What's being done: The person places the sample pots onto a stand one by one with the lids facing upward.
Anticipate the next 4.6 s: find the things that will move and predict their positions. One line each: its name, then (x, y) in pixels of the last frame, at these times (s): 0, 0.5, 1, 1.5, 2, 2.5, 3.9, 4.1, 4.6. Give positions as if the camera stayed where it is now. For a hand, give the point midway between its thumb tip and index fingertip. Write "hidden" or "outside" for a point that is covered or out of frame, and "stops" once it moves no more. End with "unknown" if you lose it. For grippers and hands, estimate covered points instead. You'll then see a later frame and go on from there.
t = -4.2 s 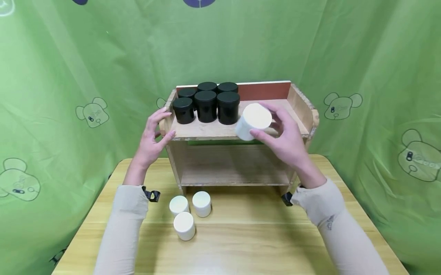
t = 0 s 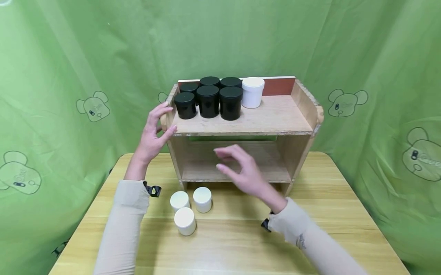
white lidded sample pot: (203, 199) (203, 199) (202, 200) (204, 201) (203, 199) (204, 194) (233, 147) (238, 137) (253, 115)
right hand: (228, 158) (212, 192) (211, 194) (212, 197) (212, 196) (212, 190) (243, 144) (248, 135) (264, 113)

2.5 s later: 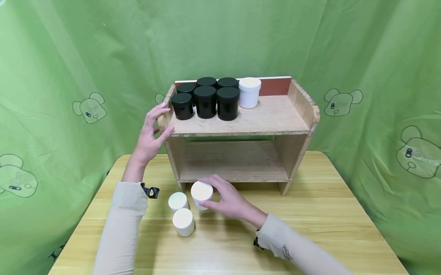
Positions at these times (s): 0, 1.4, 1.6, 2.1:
white lidded sample pot: (202, 195) (230, 147) (235, 137) (250, 115)
right hand: (210, 191) (240, 144) (246, 135) (261, 113)

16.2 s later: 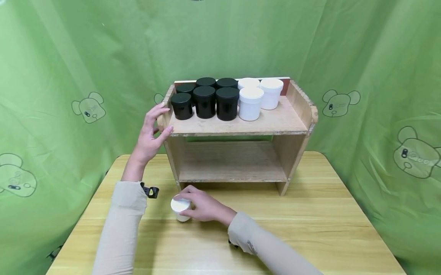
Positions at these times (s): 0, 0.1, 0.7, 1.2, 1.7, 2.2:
white lidded sample pot: (181, 208) (183, 207) (194, 190) (209, 169) (229, 142) hidden
right hand: (189, 205) (190, 204) (202, 189) (219, 166) (240, 140) unknown

